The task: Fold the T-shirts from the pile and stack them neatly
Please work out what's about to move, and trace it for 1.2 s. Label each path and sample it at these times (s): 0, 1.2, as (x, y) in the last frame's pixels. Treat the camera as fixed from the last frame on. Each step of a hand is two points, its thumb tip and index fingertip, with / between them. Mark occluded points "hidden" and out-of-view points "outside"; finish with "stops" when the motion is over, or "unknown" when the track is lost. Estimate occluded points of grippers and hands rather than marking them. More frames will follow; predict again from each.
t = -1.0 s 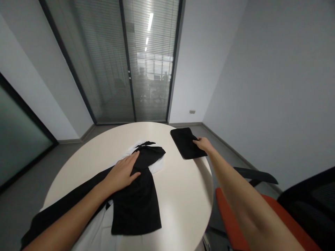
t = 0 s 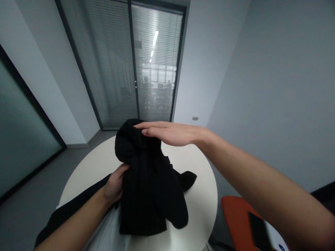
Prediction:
black T-shirt with pink lettering: (149, 171) (165, 167)
left hand: (132, 161)/(145, 162) (150, 159)/(138, 138)
right hand: (141, 137)/(131, 132) (175, 132)/(171, 130)

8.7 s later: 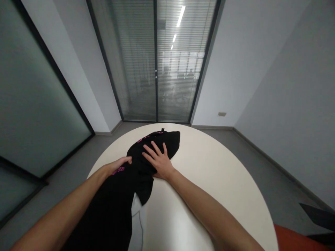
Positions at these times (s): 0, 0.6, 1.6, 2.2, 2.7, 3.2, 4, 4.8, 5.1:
black T-shirt with pink lettering: (131, 171) (131, 172) (132, 140) (140, 135) (140, 138) (139, 141) (138, 141) (132, 145) (132, 145)
white T-shirt: (137, 223) (126, 232) (100, 202) (95, 197) (99, 200) (123, 175) (123, 165) (120, 173) (120, 173)
left hand: (131, 161)/(132, 166) (118, 207)/(126, 178) (122, 169)/(114, 147) (116, 143)/(120, 138) (120, 155)/(120, 146) (128, 162)/(123, 150) (121, 158)/(112, 151) (170, 176)/(170, 164) (170, 177)/(170, 164)
right hand: (150, 172)/(142, 154) (156, 175)/(151, 154) (147, 158)/(148, 141) (102, 192)/(104, 173) (97, 212)/(109, 189) (106, 200)/(110, 196) (194, 171)/(192, 165) (181, 172)/(184, 159) (181, 174)/(184, 160)

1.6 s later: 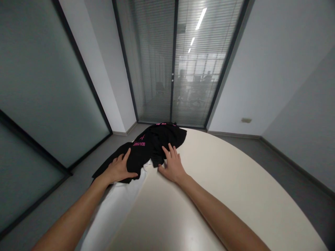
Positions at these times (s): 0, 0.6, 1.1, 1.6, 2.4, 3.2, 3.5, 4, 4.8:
black T-shirt with pink lettering: (147, 145) (156, 141) (155, 143) (154, 147) (152, 146) (147, 151) stops
white T-shirt: (113, 209) (109, 203) (111, 210) (136, 183) (137, 171) (134, 184) stops
left hand: (135, 174)/(129, 150) (132, 148)/(135, 142) (135, 161)/(135, 150) (142, 169)/(137, 155) (135, 163)/(127, 154) (186, 191)/(187, 177) stops
right hand: (161, 166)/(163, 147) (115, 198)/(118, 177) (108, 222)/(122, 196) (118, 208)/(122, 203) (216, 190)/(213, 181) (200, 188)/(202, 172) (200, 190)/(202, 173) stops

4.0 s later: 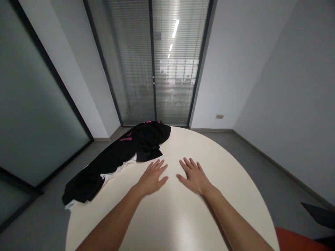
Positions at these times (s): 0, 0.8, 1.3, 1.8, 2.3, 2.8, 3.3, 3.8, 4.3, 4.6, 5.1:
black T-shirt with pink lettering: (129, 146) (129, 146) (129, 146) (129, 146) (126, 146) (128, 156) (133, 158) (142, 163) (147, 163) (146, 163) (144, 161)
left hand: (167, 177)/(168, 166) (167, 178)/(168, 166) (167, 178)/(168, 166) (158, 164)/(159, 155) (141, 157)/(139, 148) (154, 162)/(161, 151) (161, 174)/(170, 166) (184, 212)/(191, 203) (174, 194)/(172, 184) (170, 200)/(172, 193) (167, 189)/(170, 178)

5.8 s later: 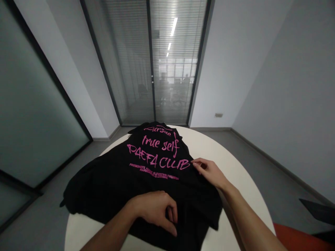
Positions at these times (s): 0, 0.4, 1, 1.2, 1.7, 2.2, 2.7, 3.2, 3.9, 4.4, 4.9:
black T-shirt with pink lettering: (149, 181) (151, 180) (153, 181) (153, 181) (156, 183) (162, 182) (163, 182) (179, 184) (179, 182) (186, 183) (184, 183)
black T-shirt with white print: (79, 188) (79, 188) (79, 188) (79, 188) (79, 188) (79, 188) (79, 188) (79, 188) (94, 175) (97, 171) (96, 171)
left hand: (177, 235)/(178, 224) (176, 210)/(177, 197) (174, 196)/(175, 191) (172, 192)/(175, 185) (137, 157)/(135, 150) (128, 154)/(129, 153) (124, 153)/(125, 152) (152, 164)/(153, 164) (136, 158)/(135, 147) (133, 149)/(129, 140) (150, 150)/(146, 143)
right hand: (194, 164)/(191, 162) (190, 172)/(184, 164) (190, 163)/(190, 162) (188, 162)/(188, 161) (189, 161)/(193, 164) (214, 152)/(217, 154) (211, 154)/(214, 153) (220, 155)/(221, 152) (187, 174)/(187, 175) (198, 188)/(202, 191) (172, 221)/(165, 200)

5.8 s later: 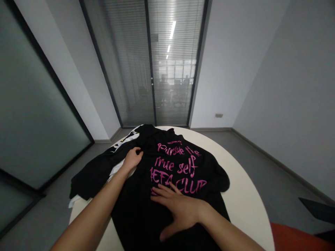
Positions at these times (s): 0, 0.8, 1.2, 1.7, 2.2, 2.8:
left hand: (142, 152)/(140, 149) (146, 167)/(143, 152) (131, 168)/(128, 161) (138, 165)/(134, 157) (135, 165)/(134, 167) (155, 169)/(155, 158)
right hand: (166, 248)/(150, 198) (162, 214)/(154, 190) (163, 220)/(155, 194) (171, 229)/(166, 214) (171, 245)/(165, 230) (200, 152)/(201, 151)

